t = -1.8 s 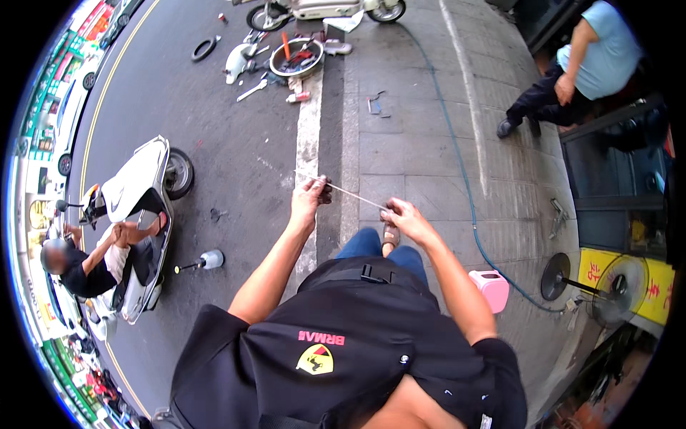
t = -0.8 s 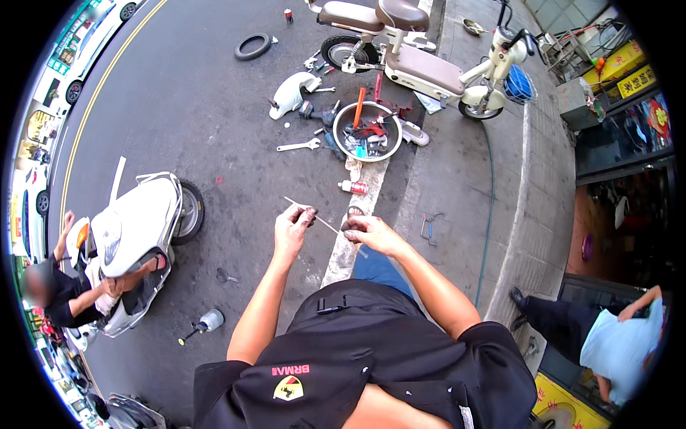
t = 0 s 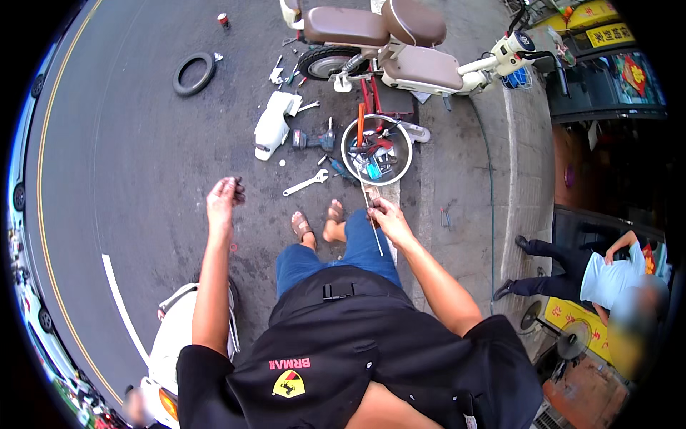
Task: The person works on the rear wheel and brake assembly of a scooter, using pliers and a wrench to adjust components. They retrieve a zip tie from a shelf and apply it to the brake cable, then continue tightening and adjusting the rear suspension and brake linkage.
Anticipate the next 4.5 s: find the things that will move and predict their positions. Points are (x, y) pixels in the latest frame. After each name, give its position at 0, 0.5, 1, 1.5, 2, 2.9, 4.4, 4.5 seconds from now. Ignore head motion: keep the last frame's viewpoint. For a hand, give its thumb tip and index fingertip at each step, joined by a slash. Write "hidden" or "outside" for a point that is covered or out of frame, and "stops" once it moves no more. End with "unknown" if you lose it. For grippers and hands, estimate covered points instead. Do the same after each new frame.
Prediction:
white zip tie: (372, 218) (381, 192) (379, 185) (362, 103) (369, 86) (370, 79) (364, 73) (364, 73)
left hand: (233, 179)/(240, 180) (294, 130)/(299, 133) (334, 187)/(337, 189) (303, 129)/(304, 132) (324, 110)/(326, 104) (377, 60)/(365, 59) (369, 60)/(359, 58) (369, 60)/(359, 58)
right hand: (368, 208)/(367, 207) (383, 188)/(382, 186) (379, 181)/(378, 182) (362, 110)/(362, 111) (367, 94)/(369, 93) (373, 86)/(374, 85) (369, 80)/(368, 81) (368, 80)/(367, 81)

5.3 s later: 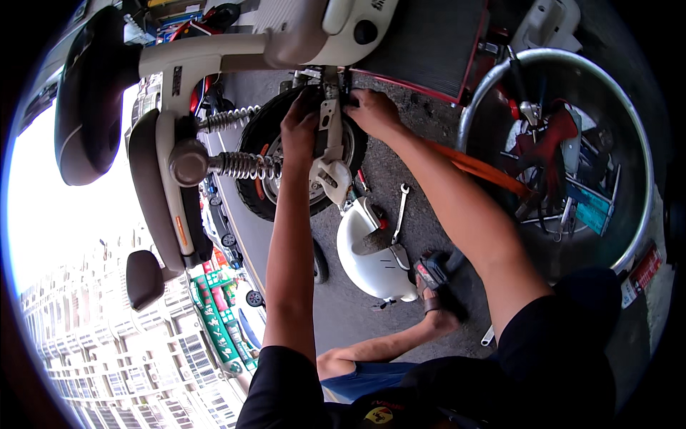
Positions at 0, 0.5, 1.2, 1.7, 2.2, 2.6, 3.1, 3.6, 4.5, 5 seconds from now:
white zip tie: hidden hidden hidden hidden (331, 90) (338, 86) (348, 80) (349, 85) hidden hidden
left hand: (317, 113)/(310, 89) (311, 94)/(311, 90) (317, 91)/(313, 78) (309, 91)/(309, 76) (310, 89)/(308, 76) (335, 92)/(335, 83) (334, 89)/(335, 79) (337, 89)/(336, 81) stops
right hand: (345, 107)/(352, 101) (344, 113)/(346, 102) (329, 89)/(330, 72) (326, 93)/(328, 79) (339, 94)/(340, 88) (349, 92)/(342, 84) (367, 89)/(366, 81) (357, 91)/(351, 83) (355, 87)/(351, 84) (353, 83)/(349, 84)

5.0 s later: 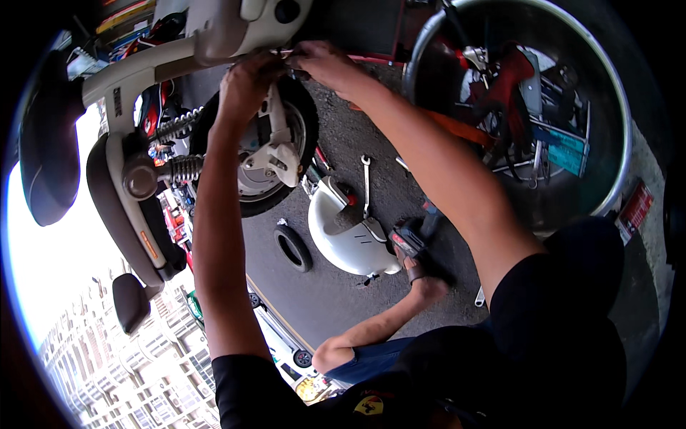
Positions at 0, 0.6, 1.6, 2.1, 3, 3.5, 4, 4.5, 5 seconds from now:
white zip tie: hidden hidden (283, 73) (287, 69) (288, 70) (289, 74) (302, 61) (292, 67) (311, 53)
left hand: (279, 71)/(279, 61) (247, 76)/(252, 78) (260, 77)/(267, 73) (256, 80)/(268, 75) (257, 81)/(267, 80) (256, 80)/(269, 82) (256, 81)/(269, 82) (262, 78)/(273, 77) (274, 68)/(273, 66)
right hand: (290, 62)/(288, 64) (298, 99)/(302, 101) (294, 59)/(292, 64) (297, 58)/(296, 58) (314, 57)/(311, 60) (321, 56)/(317, 64) (279, 73)/(286, 72) (288, 66)/(289, 66) (282, 52)/(282, 44)

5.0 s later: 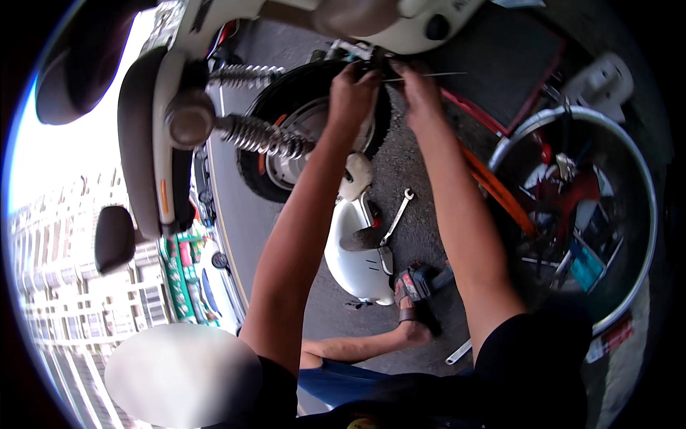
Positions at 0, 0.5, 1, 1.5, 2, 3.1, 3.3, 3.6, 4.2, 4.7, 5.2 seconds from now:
white zip tie: (420, 76) (416, 75) (422, 74) (422, 92) hidden hidden hidden hidden hidden hidden hidden
left hand: (377, 71)/(374, 66) (392, 76)/(374, 70) (397, 74)/(371, 67) (389, 84)/(361, 74) (322, 238)/(326, 228) (367, 237)/(373, 229) (366, 238)/(372, 230) (362, 236)/(370, 229) (365, 239)/(372, 231) (277, 252)/(281, 236) (353, 322)/(363, 300)
right hand: (394, 60)/(394, 51) (401, 56)/(401, 48) (402, 58)/(406, 45) (424, 76)/(421, 76) (414, 101)/(401, 104) (393, 107)/(400, 86) (403, 99)/(383, 66) (400, 91)/(368, 74) (413, 107)/(378, 74) (366, 355)/(360, 319) (383, 382)/(385, 357)

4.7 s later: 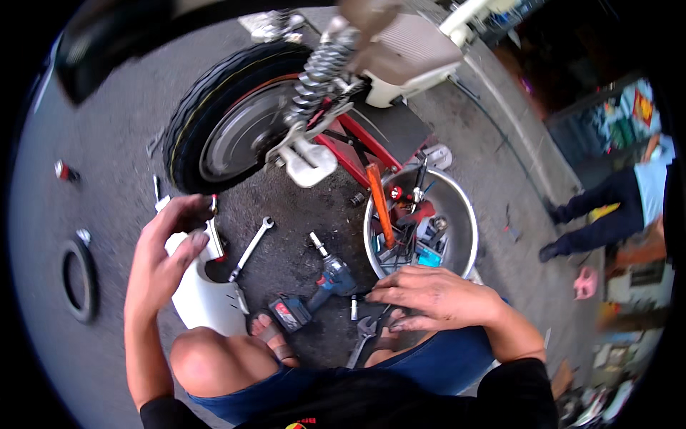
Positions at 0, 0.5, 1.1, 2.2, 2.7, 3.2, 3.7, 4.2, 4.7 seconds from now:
left hand: (209, 238)/(211, 213) (348, 318)/(349, 288) (477, 346)/(448, 325) (588, 108)/(585, 110) (553, 89)/(548, 91) (538, 65)/(534, 67) (548, 35)/(544, 35) (526, 41)/(523, 43) (529, 17)/(527, 16)
right hand: (402, 327)/(380, 294) (425, 343)/(413, 320) (561, 399)/(553, 396) (603, 272)/(600, 269) (580, 226)/(578, 226) (591, 125)/(589, 126) (573, 133)/(572, 132) (569, 68)/(568, 68) (548, 73)/(548, 74)

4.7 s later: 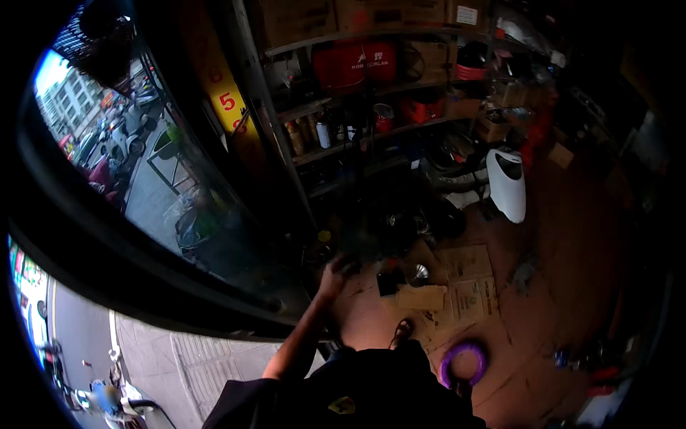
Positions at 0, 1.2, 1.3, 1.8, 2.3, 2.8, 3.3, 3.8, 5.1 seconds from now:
left hand: (351, 259)/(353, 253) (255, 69)/(255, 70) (250, 70)/(250, 71) (271, 78)/(271, 80) (304, 71)/(303, 70) outside outside outside unknown
right hand: (460, 378)/(460, 377) (453, 325)/(453, 326) (450, 313)/(449, 316) (452, 317)/(451, 322) (454, 273)/(452, 275) (454, 285)/(451, 284) (498, 243)/(496, 247) outside (303, 6)/(302, 5)

